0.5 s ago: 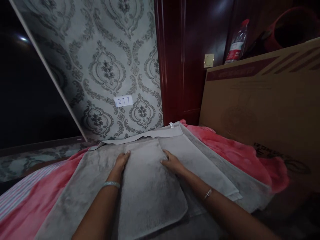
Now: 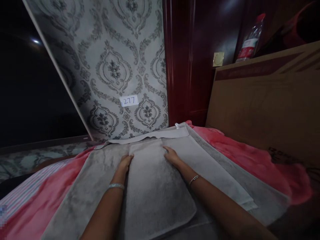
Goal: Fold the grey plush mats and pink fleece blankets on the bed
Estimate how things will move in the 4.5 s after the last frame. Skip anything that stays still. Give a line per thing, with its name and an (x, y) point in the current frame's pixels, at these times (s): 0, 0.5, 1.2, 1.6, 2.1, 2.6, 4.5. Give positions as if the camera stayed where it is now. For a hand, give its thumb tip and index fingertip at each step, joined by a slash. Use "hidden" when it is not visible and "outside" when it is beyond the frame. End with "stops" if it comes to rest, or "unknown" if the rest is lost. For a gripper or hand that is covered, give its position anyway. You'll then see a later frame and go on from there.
light grey plush mat: (173, 177) (174, 180) (173, 180) (172, 176) (171, 172) (176, 174) (159, 177)
right hand: (164, 155)/(161, 145) (181, 188)/(174, 166) (168, 194)/(163, 173) (157, 216)/(154, 189) (208, 177)/(202, 168) (222, 173)/(218, 169) (150, 190)/(149, 171)

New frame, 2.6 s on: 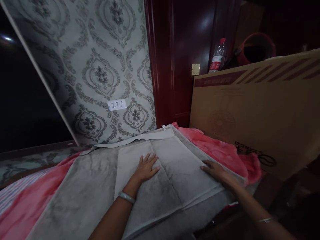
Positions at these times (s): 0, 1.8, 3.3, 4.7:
light grey plush mat: (162, 173) (147, 178) (148, 182) (145, 183)
left hand: (158, 169)/(158, 158) (132, 151)/(130, 151) (143, 156)/(140, 150) (139, 179)/(135, 168)
right hand: (200, 168)/(198, 165) (137, 190)/(137, 172) unknown

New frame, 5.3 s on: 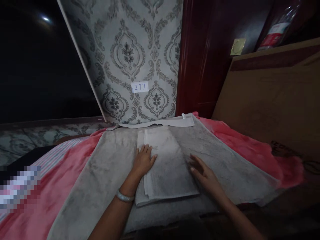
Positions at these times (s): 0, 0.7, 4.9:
light grey plush mat: (164, 161) (162, 161) outside
left hand: (155, 155)/(152, 147) (158, 146)/(157, 146) outside/(273, 84)
right hand: (190, 168)/(188, 156) (179, 156)/(171, 149) unknown

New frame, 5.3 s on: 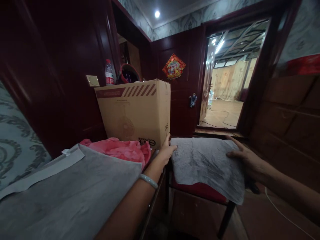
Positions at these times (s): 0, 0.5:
right hand: (226, 153)/(223, 135) (228, 143)/(230, 143)

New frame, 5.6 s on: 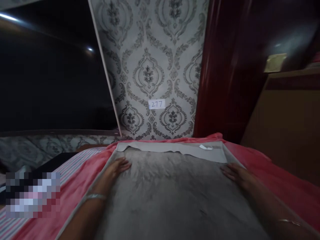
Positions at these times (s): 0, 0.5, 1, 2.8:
large grey plush mat with pale band: (175, 190) (175, 184) (174, 176) (180, 201)
left hand: (127, 158)/(124, 158) (131, 145)/(131, 144) unknown

